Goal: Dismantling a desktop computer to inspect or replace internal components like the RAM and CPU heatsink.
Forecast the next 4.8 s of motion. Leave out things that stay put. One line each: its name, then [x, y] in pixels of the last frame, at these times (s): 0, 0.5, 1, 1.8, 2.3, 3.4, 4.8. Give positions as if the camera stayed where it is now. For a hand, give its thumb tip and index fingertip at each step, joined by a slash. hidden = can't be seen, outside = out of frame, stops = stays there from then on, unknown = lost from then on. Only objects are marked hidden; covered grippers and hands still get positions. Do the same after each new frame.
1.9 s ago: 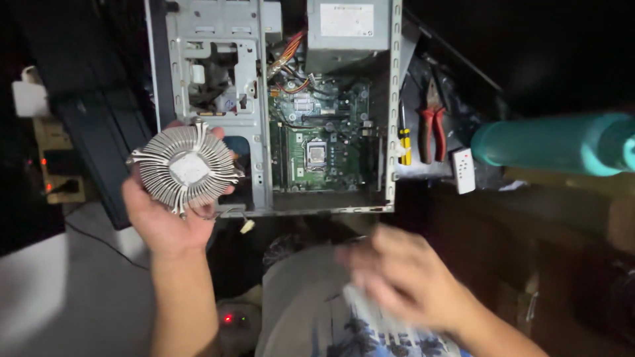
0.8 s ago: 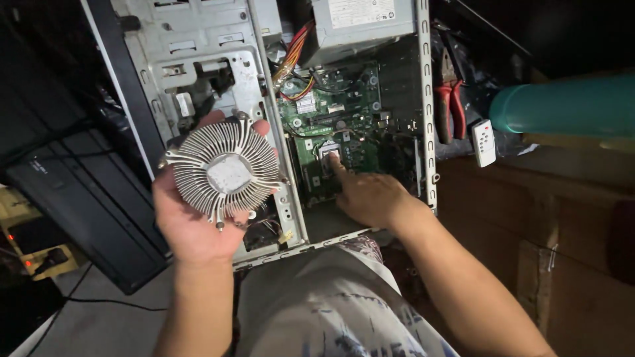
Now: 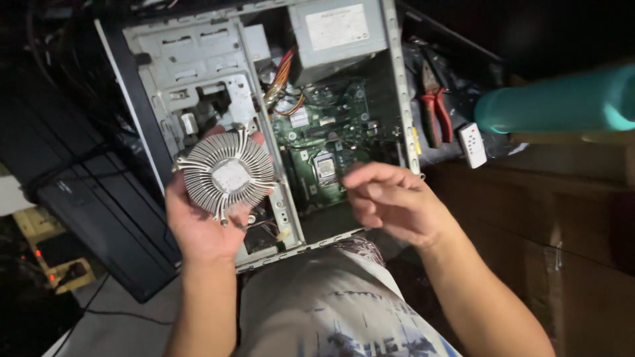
CPU heatsink with black fan: [228, 177] [235, 173] [368, 176] [537, 178] [494, 165] [488, 189] [464, 176]
left hand: [179, 166]/[224, 134] [184, 172]/[222, 133] [334, 190]/[329, 144] [539, 185]/[512, 156] [518, 175]/[482, 164] [456, 151]/[452, 134] [440, 217]/[433, 203]
right hand: [362, 200]/[340, 187] [422, 189]/[418, 204] [412, 245]/[403, 224] [525, 186]/[510, 175] [488, 189]/[485, 173] [510, 198]/[498, 204] [488, 183]/[465, 186]

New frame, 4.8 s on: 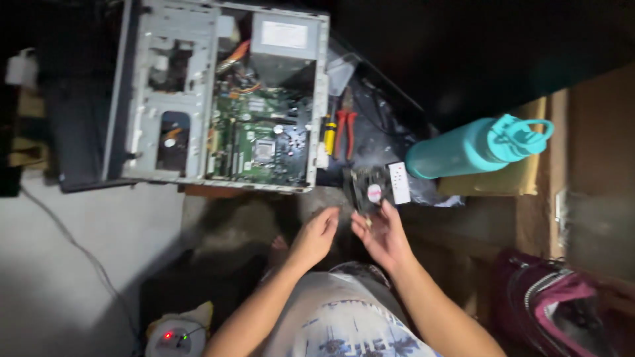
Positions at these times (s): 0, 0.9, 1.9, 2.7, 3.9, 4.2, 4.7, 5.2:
CPU heatsink with black fan: [369, 190] [266, 227] [157, 216] [142, 133] [181, 82] [170, 72] [12, 28] [73, 40]
black keyboard: [79, 104] [79, 104] [35, 87] outside outside outside stops
left hand: [334, 217]/[336, 205] [241, 243]/[258, 233] [67, 173]/[59, 175] outside outside outside outside [41, 31]/[63, 20]
right hand: [386, 202]/[369, 202] [281, 227]/[279, 230] [175, 202]/[172, 186] [157, 127]/[158, 117] [191, 78]/[193, 80] [179, 68]/[181, 73] [158, 3]/[167, 5] outside

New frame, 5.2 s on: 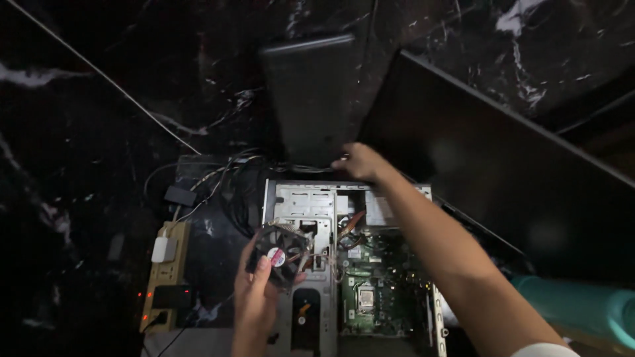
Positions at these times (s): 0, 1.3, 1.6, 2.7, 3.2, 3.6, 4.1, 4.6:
CPU heatsink with black fan: [279, 255] [309, 298] [324, 299] [365, 336] stops
small black brush: hidden [383, 215] [401, 300] outside outside outside [540, 353] [473, 323]
black brush cap: hidden hidden hidden hidden hidden hidden [572, 344] [539, 308]
left hand: [264, 257]/[264, 233] [297, 300]/[291, 290] [318, 303]/[289, 298] outside outside outside [528, 356]/[509, 323] [487, 340]/[466, 312]
right hand: [338, 165]/[347, 157] [401, 226]/[388, 207] [415, 311]/[402, 295] outside outside outside outside/[602, 353] [569, 329]/[580, 319]

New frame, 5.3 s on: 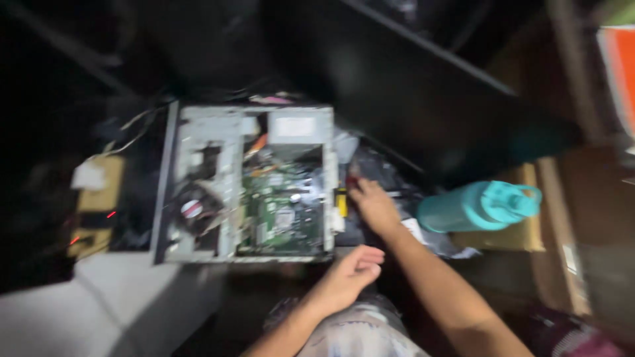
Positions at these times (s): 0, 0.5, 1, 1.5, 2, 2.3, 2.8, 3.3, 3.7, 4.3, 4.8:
CPU heatsink with black fan: [196, 207] [198, 193] [218, 164] [298, 161] [338, 154] [343, 158] [330, 178] [310, 181] [310, 176] [326, 168] [326, 157]
small black brush: hidden hidden hidden [301, 170] [343, 168] [367, 167] [377, 162] [342, 169] [318, 209] [327, 186] [344, 176]
left hand: [375, 269]/[378, 256] [212, 216]/[166, 174] [228, 190]/[192, 136] [301, 189]/[288, 127] [337, 183]/[330, 124] [349, 186]/[328, 126] [310, 169]/[321, 155] [278, 165]/[314, 165] [277, 160]/[316, 160] [292, 160]/[325, 167] [302, 152]/[334, 155]
right hand: [361, 200]/[352, 187] [277, 246]/[274, 231] [247, 197]/[257, 170] [304, 157]/[306, 149] [344, 168]/[348, 159] [370, 171]/[374, 165] [385, 167]/[393, 154] [357, 164]/[355, 153] [338, 198]/[336, 188] [344, 185]/[348, 179] [347, 194]/[351, 188]

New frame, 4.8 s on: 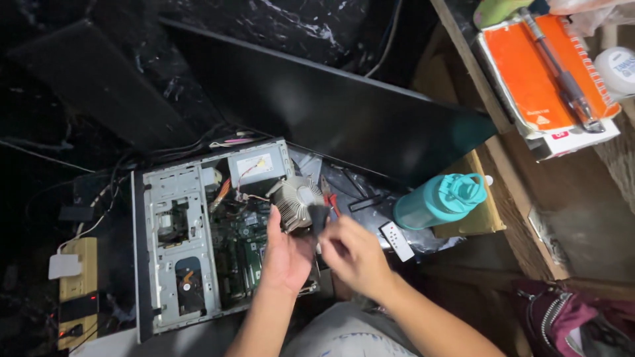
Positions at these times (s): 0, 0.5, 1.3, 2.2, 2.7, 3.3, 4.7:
CPU heatsink with black fan: [298, 203] [309, 205] [312, 204] [308, 206] [298, 200] [272, 217] [291, 214]
small black brush: [319, 220] [347, 216] [327, 223] [344, 230] [365, 215] [370, 214] [370, 214]
left hand: [273, 206]/[305, 199] [284, 206]/[313, 197] [291, 205]/[327, 202] [281, 209]/[324, 198] [287, 211]/[306, 207] [264, 231]/[283, 221] [283, 226]/[301, 218]
right hand: [323, 243]/[325, 237] [348, 207]/[349, 198] [346, 211]/[345, 210] [349, 234]/[351, 223] [364, 222]/[364, 212] [318, 230]/[313, 216] [376, 262]/[362, 245]

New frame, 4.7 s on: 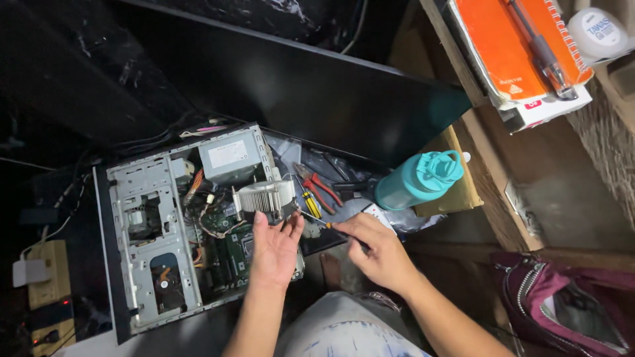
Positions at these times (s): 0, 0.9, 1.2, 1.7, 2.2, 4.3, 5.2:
CPU heatsink with black fan: [266, 201] [265, 199] [259, 201] [256, 208] [256, 206] [253, 176] [228, 174]
small black brush: [346, 195] [346, 195] [346, 195] [342, 197] [337, 199] hidden [294, 194]
left hand: [258, 215]/[278, 205] [260, 211]/[283, 204] [252, 215]/[275, 206] [240, 222]/[271, 209] [236, 219]/[275, 209] [268, 199]/[228, 173] [249, 193]/[197, 168]
right hand: [353, 243]/[338, 227] [345, 245]/[336, 226] [325, 235]/[318, 216] [351, 209]/[345, 195] [339, 206]/[338, 196] unknown

